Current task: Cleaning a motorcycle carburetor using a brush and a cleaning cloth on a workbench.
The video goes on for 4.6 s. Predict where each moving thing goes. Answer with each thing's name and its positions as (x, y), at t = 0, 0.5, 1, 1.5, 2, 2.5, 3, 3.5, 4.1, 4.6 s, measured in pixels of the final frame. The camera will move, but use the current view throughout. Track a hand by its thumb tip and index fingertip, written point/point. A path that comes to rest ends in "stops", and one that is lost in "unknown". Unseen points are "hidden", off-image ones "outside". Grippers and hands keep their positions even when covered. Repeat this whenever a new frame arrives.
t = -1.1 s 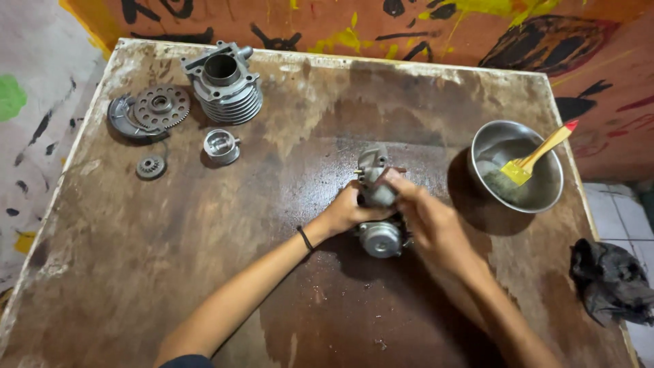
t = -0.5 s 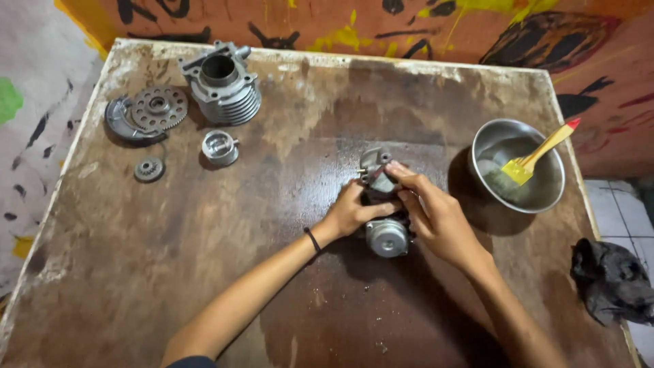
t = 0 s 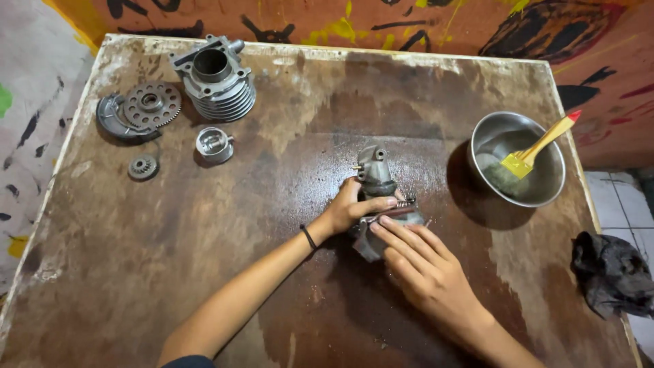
metal motorcycle carburetor: (381, 201) (379, 201) (382, 201) (380, 200) (382, 201) (383, 201) (381, 201) (383, 201) (387, 203) (367, 194)
small grey cleaning cloth: (382, 233) (382, 238) (379, 242) (361, 259) (367, 264) (393, 238) (407, 240) (417, 240) (426, 236) (405, 233)
left hand: (388, 204)/(395, 195) (389, 201)/(394, 192) (388, 203)/(397, 196) (389, 203)/(396, 194) (392, 203)/(397, 194) (394, 200)/(396, 190) (393, 199)/(394, 189) (393, 199)/(390, 187) (394, 201)/(397, 191) (370, 185)/(378, 178)
right hand: (390, 261)/(389, 250) (385, 264)/(384, 260) (390, 271)/(387, 260) (380, 285)/(372, 272) (383, 285)/(378, 277) (361, 273)/(390, 233) (378, 269)/(417, 233) (374, 274)/(431, 234) (413, 258)/(425, 226) (404, 247)/(404, 217)

